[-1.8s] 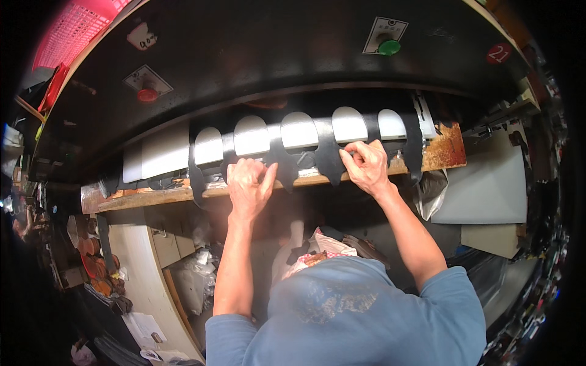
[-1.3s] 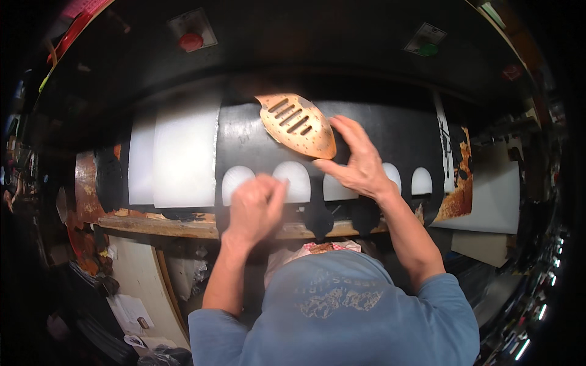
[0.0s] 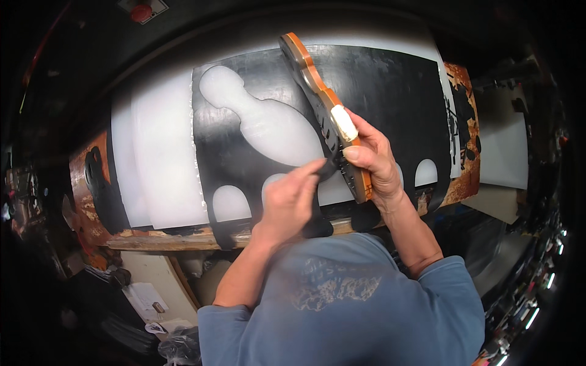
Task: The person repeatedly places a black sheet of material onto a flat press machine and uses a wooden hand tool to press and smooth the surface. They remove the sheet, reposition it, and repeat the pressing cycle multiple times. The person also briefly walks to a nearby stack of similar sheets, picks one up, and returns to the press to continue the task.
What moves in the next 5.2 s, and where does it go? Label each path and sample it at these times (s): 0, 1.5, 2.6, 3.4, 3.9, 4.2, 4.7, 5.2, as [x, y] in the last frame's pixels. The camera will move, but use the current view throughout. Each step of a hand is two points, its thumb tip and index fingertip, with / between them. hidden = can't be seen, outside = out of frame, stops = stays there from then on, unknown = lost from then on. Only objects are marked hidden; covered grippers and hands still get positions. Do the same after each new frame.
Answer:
orange sole-shaped cutting die: [328, 112] [354, 102] [326, 99] [344, 112] [374, 146] [388, 163] [365, 138] [338, 113]
large black rubber sheet: [320, 137] [320, 137] [324, 144] [312, 139] [335, 154] [336, 152] [337, 152] [326, 148]
black slotted sole cutout: [330, 137] [106, 194] stops
sliding press table with white board: [279, 146] [279, 146] [279, 146] [294, 160] [306, 185] [305, 182] [295, 176] [282, 159]
left hand: [314, 181]/[310, 160] [111, 192]/[103, 193] [222, 129]/[207, 106] [308, 214]/[306, 220] [303, 200]/[297, 209] [300, 197]/[293, 205] [302, 201]/[295, 208] [298, 194]/[291, 200]
right hand: [349, 151]/[333, 112] [363, 163]/[369, 118] [363, 155]/[360, 101] [383, 139]/[399, 107] [422, 161]/[422, 161] [392, 178]/[395, 181] [389, 183]/[392, 185] [356, 143]/[363, 97]

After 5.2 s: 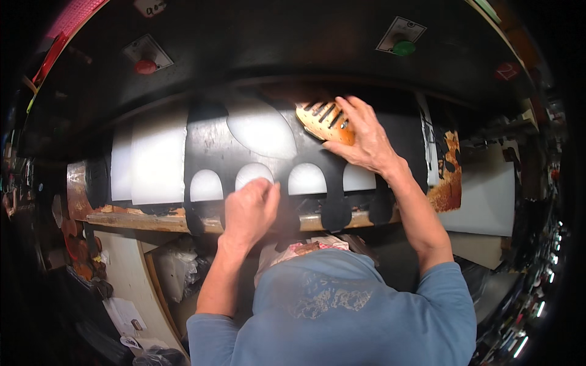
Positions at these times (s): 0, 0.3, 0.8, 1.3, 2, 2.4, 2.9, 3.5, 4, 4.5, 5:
orange sole-shaped cutting die: [317, 117] [304, 104] [363, 86] [342, 121] [357, 120] [351, 122] [354, 119] [369, 108] [333, 105] [342, 110] [366, 127]
large black rubber sheet: [307, 157] [307, 152] [306, 146] [297, 143] [297, 143] [297, 143] [297, 143] [284, 147] [282, 146] [291, 153] [290, 157]
black slotted sole cutout: hidden hidden hidden [334, 121] [232, 124] [158, 123] [96, 164] stops
sliding press table with white board: [266, 167] [264, 158] [264, 158] [264, 158] [264, 158] [264, 158] [264, 158] [264, 158] [264, 158] [288, 160] [285, 167]
left hand: [272, 184]/[266, 191] [249, 101]/[244, 83] [269, 107]/[254, 87] [339, 194]/[342, 162] [200, 162]/[201, 149] [133, 158]/[131, 152] [167, 139]/[154, 125] [206, 124]/[191, 102] [199, 127]/[187, 106] [259, 203]/[264, 209] [299, 207]/[295, 210]
right hand: [332, 144]/[340, 102] [332, 145]/[316, 100] [388, 129]/[371, 93] [360, 147]/[348, 119] [359, 165]/[366, 123] [353, 175]/[362, 126] [351, 179]/[365, 130] [383, 163]/[384, 113] [358, 149]/[348, 108] [368, 158]/[383, 119] [401, 130]/[409, 120]

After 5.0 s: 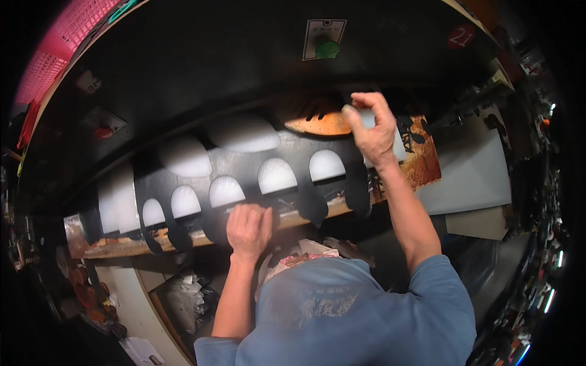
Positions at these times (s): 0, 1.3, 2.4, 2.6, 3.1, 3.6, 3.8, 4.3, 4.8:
orange sole-shaped cutting die: [316, 122] [316, 122] [304, 93] [382, 66] [380, 93] [367, 107] [369, 107] [368, 108] [365, 103]
black slotted sole cutout: hidden hidden hidden [363, 69] [376, 91] hidden hidden hidden hidden
sliding press table with white board: [256, 178] [258, 181] [263, 155] stops
left hand: [268, 209]/[262, 212] [257, 197]/[250, 204] [233, 111]/[228, 95] [233, 109]/[228, 96] [231, 108]/[225, 96] [228, 107]/[224, 95] [227, 108]/[223, 95] [222, 108]/[222, 97] [214, 110]/[219, 104]
right hand: [343, 111]/[349, 99] [327, 189]/[332, 188] [349, 128]/[327, 97] [399, 104]/[372, 78] [406, 95]/[368, 92] [367, 119]/[375, 106] [380, 113]/[380, 107] [381, 112]/[385, 105] [360, 133]/[382, 102]

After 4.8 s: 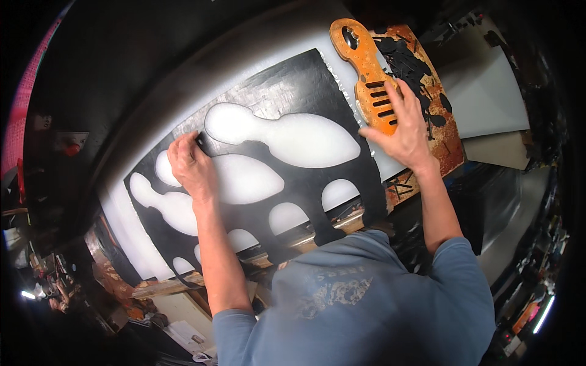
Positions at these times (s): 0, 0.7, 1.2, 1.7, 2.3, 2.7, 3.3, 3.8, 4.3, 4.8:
orange sole-shaped cutting die: [371, 81] [370, 74] [377, 108] [356, 115] [339, 100] [331, 102] [330, 96] [336, 117] [329, 119] [329, 119]
black slotted sole cutout: hidden hidden [371, 111] [333, 144] [217, 141] [161, 173] [111, 258] [111, 258] hidden hidden
pile of black rubber scraps: [407, 69] [407, 69] [407, 69] [407, 69] [407, 69] [407, 69] [407, 69] [407, 69] [407, 69] [405, 91]
left hand: [191, 142]/[194, 135] [308, 94]/[301, 74] [392, 206]/[376, 135] [282, 174]/[290, 164] [207, 193]/[203, 177] [163, 216]/[155, 209] [128, 239]/[120, 238] [216, 158]/[196, 141] [202, 167]/[187, 151] [196, 168]/[183, 152]
right hand: [370, 125]/[393, 80] [369, 129]/[378, 81] [392, 140]/[365, 106] [378, 162]/[356, 114] [349, 162]/[356, 108] [351, 152]/[351, 106] [356, 147]/[354, 101] [343, 116]/[343, 79] [334, 64]/[330, 42] [361, 42]/[355, 33]

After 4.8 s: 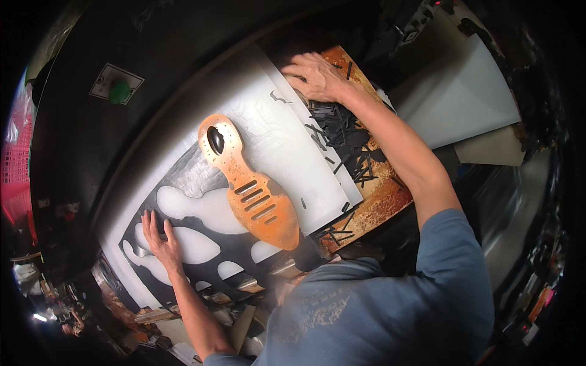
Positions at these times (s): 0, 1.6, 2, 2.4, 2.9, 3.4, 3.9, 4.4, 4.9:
orange sole-shaped cutting die: [245, 183] [245, 183] [245, 183] [245, 183] [245, 183] [245, 183] [245, 183] [245, 183] [257, 179]
pile of black rubber scraps: [341, 128] [377, 111] hidden hidden hidden hidden hidden hidden hidden
right hand: [291, 81]/[288, 71] [359, 113]/[356, 100] [371, 98]/[371, 88] [337, 128]/[329, 122] [354, 106]/[347, 90] [307, 105]/[306, 94] [310, 107]/[299, 95] [306, 162]/[302, 119] [271, 226]/[267, 163]

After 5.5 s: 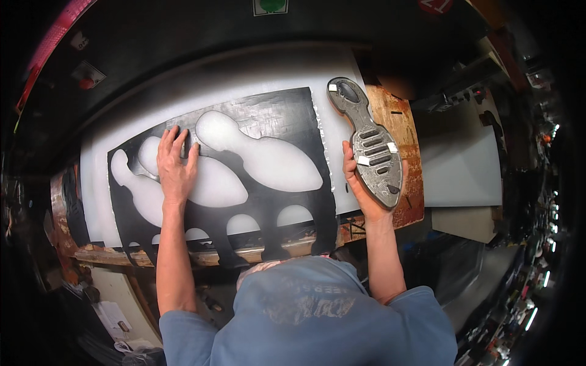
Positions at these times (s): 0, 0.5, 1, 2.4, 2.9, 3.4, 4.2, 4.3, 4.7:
orange sole-shaped cutting die: [368, 142] [329, 134] [330, 143] [362, 142] stops
large black rubber sheet: [233, 174] [233, 174] [233, 174] [203, 234] [224, 252] [274, 291] [241, 303] [238, 305] [236, 317]
left hand: [194, 147]/[184, 131] [192, 146]/[184, 131] [193, 145]/[184, 129] [207, 255]/[177, 218] [167, 245]/[149, 229] [169, 224]/[151, 200] [193, 204]/[175, 171] [201, 210]/[184, 174] [204, 202]/[197, 173]
right hand: [409, 160]/[368, 135] [318, 174]/[337, 145] [322, 182]/[349, 138] [281, 225]/[286, 190] [284, 246]/[293, 244] [300, 299]/[308, 302] [259, 317]/[265, 320] [256, 318]/[261, 321] [254, 328]/[259, 331]

